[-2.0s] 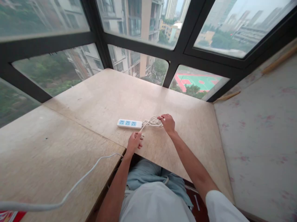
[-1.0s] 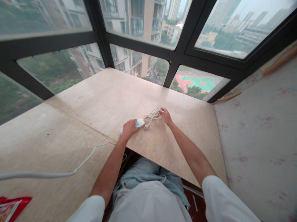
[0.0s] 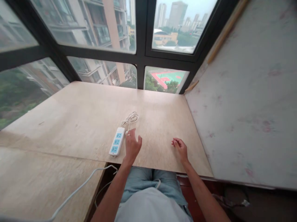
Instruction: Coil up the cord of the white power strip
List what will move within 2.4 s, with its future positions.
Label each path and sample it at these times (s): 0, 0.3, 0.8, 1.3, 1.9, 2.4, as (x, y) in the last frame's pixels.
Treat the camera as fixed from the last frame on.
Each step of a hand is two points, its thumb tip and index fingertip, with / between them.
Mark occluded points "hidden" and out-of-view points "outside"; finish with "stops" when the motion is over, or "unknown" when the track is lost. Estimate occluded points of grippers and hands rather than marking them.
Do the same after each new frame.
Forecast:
left hand: (138, 136)/(136, 129) (155, 144)/(156, 140) (155, 145)/(157, 142) (152, 155)/(157, 152) (146, 166)/(152, 157) (147, 166)/(152, 159)
right hand: (175, 141)/(174, 139) (181, 141)/(179, 140) (177, 143)/(175, 141) (176, 143)/(174, 142) (178, 141)/(177, 140) (178, 141)/(178, 140)

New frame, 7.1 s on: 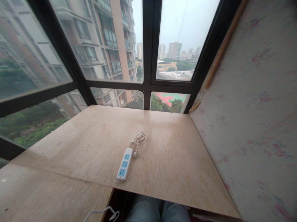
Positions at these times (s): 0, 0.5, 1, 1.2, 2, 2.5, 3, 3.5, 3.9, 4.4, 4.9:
white power strip with blue sockets and cord: (125, 164) (125, 164) (126, 163) (126, 163) (134, 165) (135, 165) (134, 165) (135, 166) stops

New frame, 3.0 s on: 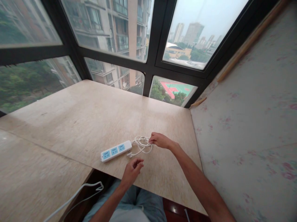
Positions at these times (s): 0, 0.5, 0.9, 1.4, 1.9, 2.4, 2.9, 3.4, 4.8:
left hand: (143, 162)/(144, 161) (142, 149)/(139, 157) (144, 154)/(140, 160) (144, 153)/(143, 154) (149, 164)/(147, 170) (148, 161)/(149, 167) (144, 161)/(146, 167) (143, 160)/(146, 167) (151, 156)/(151, 156)
right hand: (151, 142)/(148, 144) (152, 155)/(149, 155) (158, 156)/(154, 155) (162, 156)/(160, 157) (150, 158)/(148, 156) (147, 157)/(149, 160) (168, 148)/(168, 148) (180, 158)/(177, 160) (157, 163)/(156, 160)

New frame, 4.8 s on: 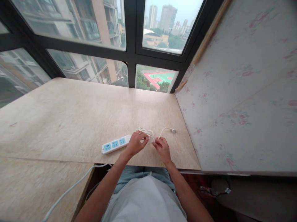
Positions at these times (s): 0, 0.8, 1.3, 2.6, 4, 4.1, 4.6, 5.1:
white power strip with blue sockets and cord: (116, 144) (117, 145) (118, 145) (121, 144) (123, 144) (123, 144) stops
left hand: (148, 139)/(149, 138) (152, 141)/(153, 142) (151, 141)/(152, 141) (142, 152)/(141, 148) (124, 150)/(125, 150) (125, 149)/(126, 150) (149, 169)/(156, 170) (164, 152)/(165, 152)
right hand: (154, 143)/(153, 141) (155, 140)/(159, 134) (156, 140)/(154, 141) (159, 139)/(157, 141) (162, 139)/(160, 142) (162, 139)/(161, 142) (161, 138)/(158, 139) (177, 138)/(167, 141)

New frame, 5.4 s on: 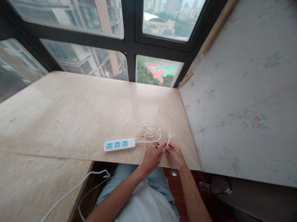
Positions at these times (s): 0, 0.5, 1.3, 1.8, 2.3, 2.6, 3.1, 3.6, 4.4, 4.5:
white power strip with blue sockets and cord: (120, 145) (118, 145) (85, 146) (82, 145) (84, 145) (83, 145) (84, 145) (85, 144) stops
left hand: (161, 150)/(164, 148) (147, 142)/(146, 140) (118, 134)/(117, 136) (115, 133)/(115, 134) (132, 127)/(134, 123) (144, 125)/(142, 128) (142, 125)/(142, 127) (133, 128)/(133, 131) (129, 129)/(131, 130) (126, 131)/(127, 132)
right hand: (167, 146)/(166, 143) (177, 135)/(176, 133) (185, 122)/(185, 120) (178, 131)/(178, 130) (172, 140)/(174, 147) (154, 133)/(153, 128) (150, 135)/(150, 135) (152, 138)/(149, 137) (152, 141)/(149, 139) (152, 142)/(149, 139)

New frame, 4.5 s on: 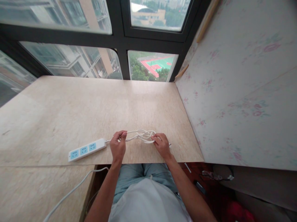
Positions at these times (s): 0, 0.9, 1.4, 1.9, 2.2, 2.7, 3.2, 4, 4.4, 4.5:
left hand: (125, 132)/(127, 132) (131, 131)/(131, 131) (127, 140)/(127, 139) (148, 142)/(146, 148) (147, 143)/(147, 148) (141, 147)/(143, 146) (148, 153)/(148, 148) (142, 149)/(145, 151) stops

